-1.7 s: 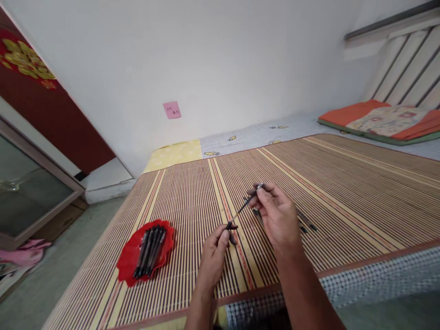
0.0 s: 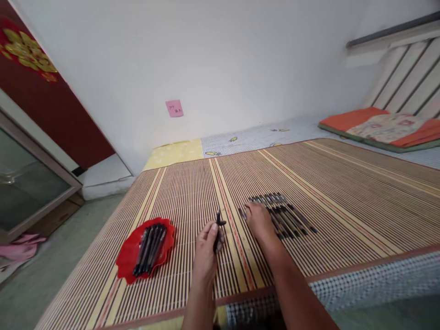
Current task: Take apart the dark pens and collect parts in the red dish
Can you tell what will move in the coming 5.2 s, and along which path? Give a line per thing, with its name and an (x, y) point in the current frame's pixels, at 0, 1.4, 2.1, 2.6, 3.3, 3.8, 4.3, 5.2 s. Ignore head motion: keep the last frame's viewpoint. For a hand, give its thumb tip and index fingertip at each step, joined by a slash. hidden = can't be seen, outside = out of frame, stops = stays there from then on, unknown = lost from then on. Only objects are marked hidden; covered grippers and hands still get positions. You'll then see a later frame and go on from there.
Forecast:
dark pen: (217, 234) (225, 230) stops
clear and black pen cap: (243, 214) (240, 203) hidden hidden hidden hidden hidden (244, 209)
left hand: (218, 223)/(222, 224) (225, 225)/(230, 228) (226, 225)/(230, 231) (226, 226)/(231, 229) (226, 225)/(230, 230) (226, 225)/(231, 230) (226, 224)/(230, 230) (229, 226)/(234, 230)
right hand: (247, 209)/(244, 206) (238, 203)/(237, 201) (227, 210)/(231, 214) (227, 214)/(227, 214) (227, 210)/(230, 215) (227, 212)/(229, 215) (228, 211)/(227, 213) (242, 198)/(238, 197)

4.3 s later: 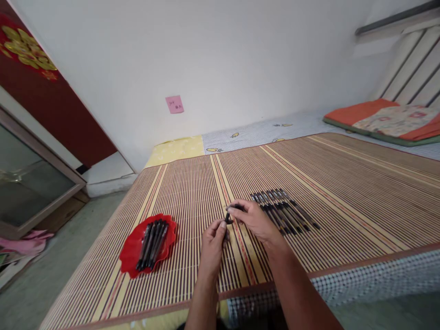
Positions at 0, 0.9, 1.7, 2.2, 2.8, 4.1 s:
dark pen: (226, 226) (229, 226) (233, 226) (232, 224) (225, 224) (151, 236)
clear and black pen cap: hidden (245, 206) (240, 205) (238, 208) (227, 214) hidden
left hand: (227, 221)/(231, 226) (230, 223)/(235, 226) (234, 224)/(238, 230) (234, 222)/(236, 229) (229, 223)/(224, 210) (154, 238)/(151, 237)
right hand: (229, 208)/(228, 209) (243, 194)/(239, 193) (243, 193)/(238, 192) (239, 196)/(233, 197) (225, 204)/(220, 212) (213, 222)/(213, 222)

